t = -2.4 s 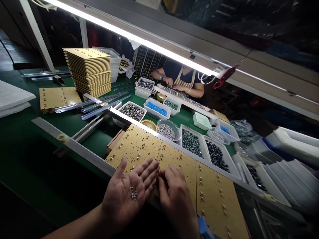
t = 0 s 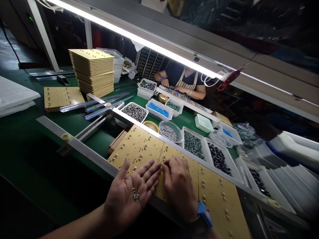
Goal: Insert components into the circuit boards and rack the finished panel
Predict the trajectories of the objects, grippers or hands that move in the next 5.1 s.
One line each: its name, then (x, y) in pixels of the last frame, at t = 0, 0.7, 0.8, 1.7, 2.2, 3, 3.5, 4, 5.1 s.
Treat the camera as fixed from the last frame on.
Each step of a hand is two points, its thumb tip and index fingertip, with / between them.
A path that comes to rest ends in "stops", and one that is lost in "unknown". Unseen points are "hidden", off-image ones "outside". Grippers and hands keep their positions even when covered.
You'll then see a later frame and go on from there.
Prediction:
right hand: (166, 163)/(164, 168) (144, 185)/(139, 191) (145, 186)/(141, 191) (167, 157)/(166, 161) (169, 153)/(167, 157) (137, 187)/(131, 194) (150, 178)/(146, 183) (146, 179)/(144, 187) (148, 182)/(144, 188)

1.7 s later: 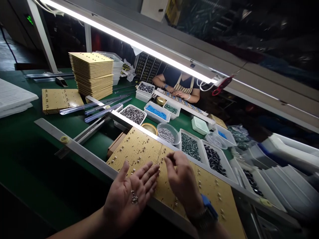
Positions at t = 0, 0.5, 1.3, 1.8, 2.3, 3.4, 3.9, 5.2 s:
handful of small metal components: (134, 197) (134, 197) (134, 198) (134, 199) (135, 199) (133, 199) (117, 192) (116, 190)
left hand: (128, 161)/(153, 162) (129, 161)/(153, 162) (129, 161)/(154, 162) (129, 161)/(153, 162) (131, 161)/(155, 163) (128, 160)/(154, 161) (111, 155)/(140, 154) (111, 155)/(137, 154)
right hand: (166, 159)/(164, 163) (167, 155)/(165, 159) (137, 189)/(131, 196) (149, 180)/(145, 185) (145, 181)/(143, 188) (147, 183)/(144, 190) (168, 150)/(169, 154) (125, 175)/(123, 182)

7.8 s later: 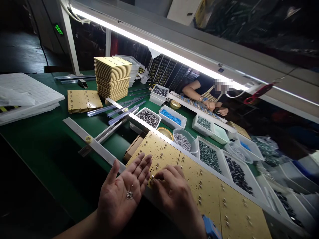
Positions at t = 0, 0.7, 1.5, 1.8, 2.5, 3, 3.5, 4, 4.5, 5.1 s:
handful of small metal components: (129, 195) (130, 195) (131, 195) (131, 194) (130, 195) (131, 194) (129, 191) (132, 188) stops
right hand: (159, 178)/(157, 184) (161, 175)/(159, 181) (161, 172)/(158, 180) (145, 184)/(141, 189) (147, 172)/(146, 178) (163, 160)/(161, 165) (142, 199)/(124, 195) (143, 181)/(139, 182) (137, 176)/(136, 181) (139, 174)/(137, 181)

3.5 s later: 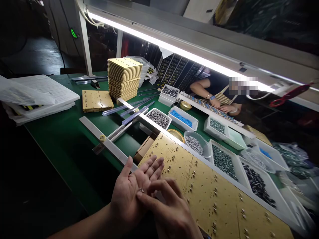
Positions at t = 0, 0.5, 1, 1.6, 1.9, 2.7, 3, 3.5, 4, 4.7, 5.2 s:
right hand: (156, 202)/(138, 196) (156, 184)/(152, 185) (150, 178)/(148, 183) (152, 176)/(150, 183) (148, 181)/(145, 185) (179, 152)/(177, 157) (169, 160)/(167, 165) (148, 178)/(143, 185) (148, 180)/(144, 185) (149, 178)/(148, 186) (171, 153)/(171, 158)

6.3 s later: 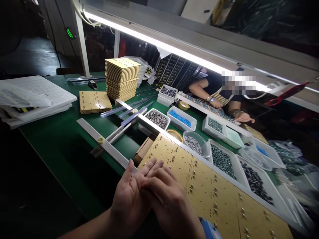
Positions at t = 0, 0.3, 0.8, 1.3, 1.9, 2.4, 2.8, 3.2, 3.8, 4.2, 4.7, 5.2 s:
handful of small metal components: (143, 195) (143, 194) (144, 195) (129, 186) (129, 184) (128, 179) stops
left hand: (133, 161)/(156, 159) (133, 161)/(156, 159) (133, 161)/(156, 159) (113, 153)/(139, 147) stops
right hand: (147, 187)/(143, 193) (150, 183)/(149, 190) (152, 186)/(150, 193) (159, 163)/(158, 170) (152, 160)/(151, 167) (133, 180)/(124, 178) (139, 181)/(132, 180) (134, 177)/(132, 183) (138, 174)/(136, 180) (138, 180)/(135, 184) (138, 179)/(136, 184) (133, 180)/(126, 180)

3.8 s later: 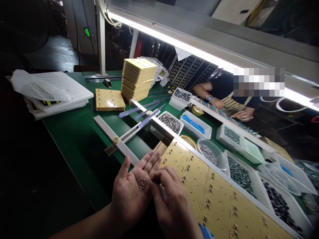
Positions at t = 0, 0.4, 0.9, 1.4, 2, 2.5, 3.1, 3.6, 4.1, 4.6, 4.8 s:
right hand: (154, 181)/(151, 186) (153, 187)/(150, 191) (153, 185)/(151, 191) (150, 187)/(143, 186) (163, 169)/(161, 174) (172, 155)/(170, 161) (148, 188)/(146, 191) (151, 186)/(147, 189) (169, 160)/(166, 165) (176, 146)/(174, 150) (175, 147)/(174, 152)

